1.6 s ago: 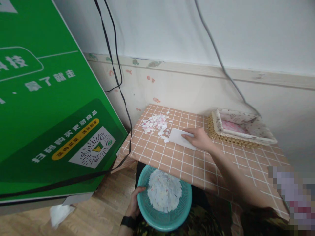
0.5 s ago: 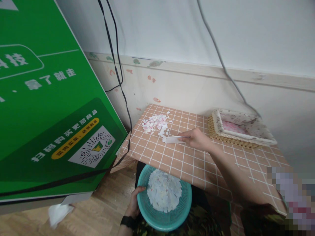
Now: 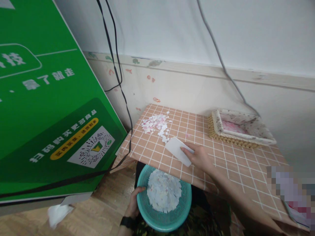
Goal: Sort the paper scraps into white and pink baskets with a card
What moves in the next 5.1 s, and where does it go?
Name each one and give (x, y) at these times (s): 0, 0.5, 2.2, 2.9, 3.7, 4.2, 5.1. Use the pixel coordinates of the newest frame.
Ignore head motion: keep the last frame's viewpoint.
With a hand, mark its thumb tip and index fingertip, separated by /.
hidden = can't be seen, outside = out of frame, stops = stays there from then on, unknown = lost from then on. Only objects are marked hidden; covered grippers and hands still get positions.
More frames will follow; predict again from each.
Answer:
white card: (179, 151) (188, 136) (169, 135) (170, 131) (179, 138) (182, 137) (185, 141)
teal plastic basket of white scraps: (164, 197) (164, 197) (164, 200) (159, 211) (160, 208) (161, 208) (165, 204)
small clump of white paper scraps: (163, 136) (163, 136) (167, 144) (163, 145) stops
left hand: (145, 188)/(149, 186) (146, 188)/(149, 187) (144, 194)/(147, 192) (137, 209)/(141, 204) (139, 207)/(143, 202) (141, 204)/(145, 199) (147, 198)/(151, 195)
right hand: (185, 147)/(180, 144) (193, 133)/(191, 130) (172, 134)/(167, 131) (174, 129)/(171, 125) (182, 136)/(177, 132) (183, 134)/(179, 133) (186, 139)/(182, 136)

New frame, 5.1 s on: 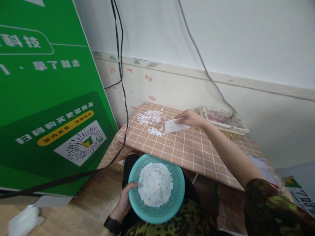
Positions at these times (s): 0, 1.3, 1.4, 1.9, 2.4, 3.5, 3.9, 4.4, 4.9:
white card: (176, 125) (189, 129) (188, 125) (177, 125) (172, 132) (172, 132) (162, 138) (165, 129) (163, 130)
teal plastic basket of white scraps: (156, 189) (156, 188) (156, 188) (156, 187) hidden (148, 179) (147, 177) (146, 177) (144, 178)
small clump of white paper scraps: (156, 131) (156, 131) (156, 131) (156, 131) (157, 134) (154, 133) (153, 135) (151, 138) (151, 143)
right hand: (177, 123)/(174, 122) (193, 126)/(192, 123) (192, 121)/(191, 119) (179, 122)/(179, 119) (175, 127)/(173, 125) (174, 127)/(173, 126) (165, 132)/(162, 131) (167, 125)/(165, 125) (165, 126)/(163, 125)

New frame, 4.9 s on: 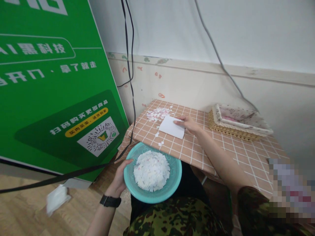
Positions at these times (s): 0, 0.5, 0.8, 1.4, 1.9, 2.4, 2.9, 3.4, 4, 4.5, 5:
white card: (172, 127) (167, 126) (166, 126) (169, 117) (166, 119) (169, 117) (169, 117) (168, 116) (167, 118) stops
right hand: (174, 123)/(172, 122) (171, 122)/(168, 121) (168, 122)/(166, 121) (173, 112)/(172, 111) (168, 114)/(167, 113) (170, 113)/(168, 111) (169, 113)/(167, 111) (168, 112)/(166, 110) (168, 114)/(166, 113) stops

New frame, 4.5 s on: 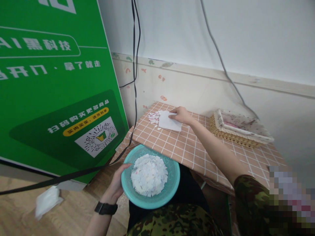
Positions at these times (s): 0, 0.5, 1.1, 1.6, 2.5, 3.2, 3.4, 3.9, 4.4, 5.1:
white card: (169, 121) (169, 122) (170, 123) (170, 124) (165, 124) (155, 150) (163, 136) (172, 121) (171, 121) (169, 122)
left hand: (132, 165)/(135, 165) (132, 165)/(136, 165) (133, 165)/(136, 165) (133, 165)/(136, 165) (130, 165)/(134, 165) (130, 164)/(133, 164) (130, 164)/(134, 164) (134, 167)/(137, 167) (137, 170)/(139, 172) (138, 166)/(141, 168)
right hand: (170, 117)/(168, 115) (170, 117)/(168, 116) (170, 118)/(169, 118) (172, 118)/(171, 119) (169, 120)/(167, 116) (164, 152)/(158, 147) (172, 138)/(167, 134) (178, 122)/(175, 118) (177, 124)/(174, 120) (175, 124)/(172, 121)

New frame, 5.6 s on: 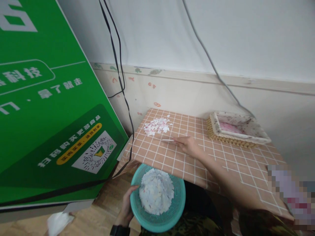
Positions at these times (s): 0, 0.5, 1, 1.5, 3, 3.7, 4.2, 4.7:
white card: (168, 141) (173, 143) (200, 128) (174, 124) (178, 129) (185, 129) (192, 140) (195, 140)
teal plastic basket of white scraps: (158, 197) (163, 198) (163, 198) (164, 196) (164, 200) (165, 200) (163, 203) (161, 203)
small clump of white paper scraps: hidden hidden hidden hidden (171, 138) (179, 141) stops
left hand: (139, 186)/(142, 186) (146, 185)/(148, 185) (145, 186)/(148, 185) (144, 187)/(147, 187) (140, 187)/(142, 184) (146, 186)/(149, 186) (143, 192)/(146, 191) (143, 193)/(146, 192)
right hand: (175, 143)/(171, 140) (178, 140)/(177, 136) (205, 125)/(204, 122) (178, 123)/(175, 122) (180, 127)/(176, 126) (187, 126)/(183, 125) (193, 135)/(190, 132) (198, 135)/(195, 132)

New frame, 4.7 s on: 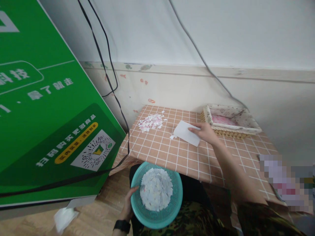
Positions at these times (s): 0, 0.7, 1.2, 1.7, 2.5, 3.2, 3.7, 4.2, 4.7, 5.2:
white card: (187, 133) (185, 136) (177, 139) (184, 137) (179, 136) (180, 142) (167, 176) (161, 136) (184, 133) (169, 123)
teal plastic basket of white scraps: (157, 195) (157, 195) (161, 192) (164, 195) (164, 195) (164, 194) (164, 196) (163, 197) (160, 197) (160, 194)
small clump of white paper scraps: (172, 137) (173, 137) (174, 137) (174, 138) (174, 140) (173, 146) hidden hidden hidden hidden
left hand: (138, 186)/(142, 185) (140, 185)/(142, 184) (142, 180)/(146, 180) (144, 181)/(148, 180) (144, 181)/(147, 181) (145, 180)/(148, 179) (144, 180)/(147, 181) (143, 182)/(147, 182) (141, 184)/(144, 184) (142, 186)/(145, 185)
right hand: (189, 129)/(187, 126) (191, 134)/(188, 130) (187, 143)/(182, 138) (192, 140)/(188, 135) (187, 138)/(182, 133) (188, 147)/(183, 142) (183, 183)/(171, 175) (166, 134)/(164, 129) (189, 131)/(188, 128) (175, 122)/(173, 120)

